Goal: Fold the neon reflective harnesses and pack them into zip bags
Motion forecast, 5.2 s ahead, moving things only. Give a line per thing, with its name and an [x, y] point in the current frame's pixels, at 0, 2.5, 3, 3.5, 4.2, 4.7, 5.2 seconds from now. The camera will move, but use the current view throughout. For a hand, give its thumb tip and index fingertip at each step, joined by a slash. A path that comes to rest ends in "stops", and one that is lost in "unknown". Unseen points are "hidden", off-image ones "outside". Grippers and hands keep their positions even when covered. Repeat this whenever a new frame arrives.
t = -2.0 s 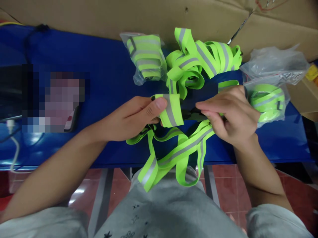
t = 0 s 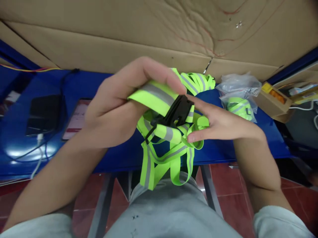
neon reflective harness with black buckle: [167, 129] [201, 69] [173, 75] [193, 76] [205, 82] [151, 45] [151, 40]
right hand: [183, 140]/[175, 97] [267, 85]/[214, 51] outside/[187, 65] [263, 9]/[221, 21] unknown

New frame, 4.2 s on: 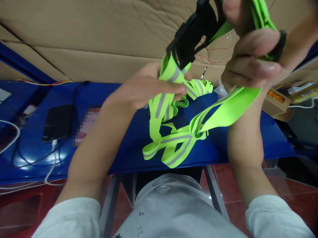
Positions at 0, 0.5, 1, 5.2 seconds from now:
neon reflective harness with black buckle: [199, 86] [151, 57] [152, 54] [141, 66]
right hand: outside [244, 64]/[218, 89] [226, 40]/[210, 50] [186, 76]/[179, 56]

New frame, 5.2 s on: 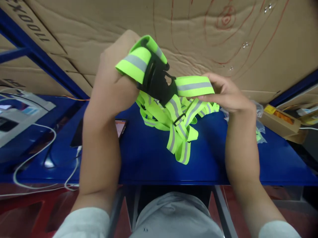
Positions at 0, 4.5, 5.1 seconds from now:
neon reflective harness with black buckle: [166, 96] [211, 98] [187, 98]
left hand: [161, 62]/[162, 62] [202, 81]/[199, 76] [187, 80]/[176, 63]
right hand: [198, 102]/[192, 88] [262, 83]/[232, 93] [203, 77]/[195, 63]

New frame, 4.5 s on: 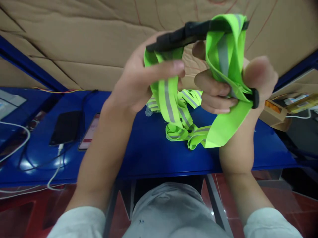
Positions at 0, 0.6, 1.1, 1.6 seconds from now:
neon reflective harness with black buckle: [199, 83] [174, 85] [173, 86] [178, 82]
left hand: [188, 62]/[186, 56] [173, 63]/[156, 39] unknown
right hand: [258, 56]/[222, 74] [188, 55]/[180, 39] [178, 68]/[165, 62] [211, 74]/[193, 17]

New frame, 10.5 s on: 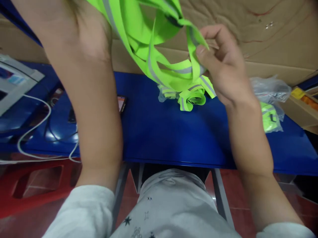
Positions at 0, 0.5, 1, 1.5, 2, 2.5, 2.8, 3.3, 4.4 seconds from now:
neon reflective harness with black buckle: [157, 36] [151, 46] [145, 23] [189, 48] [210, 57] [222, 38] [209, 63] [212, 60] [196, 55]
right hand: [193, 51]/[197, 41] [173, 93]/[174, 77] [163, 85]/[169, 82] [214, 44]/[211, 20] [220, 39]/[217, 38] [248, 12]/outside [231, 34]/[211, 6] [233, 57]/[216, 15] [198, 60]/[185, 33]

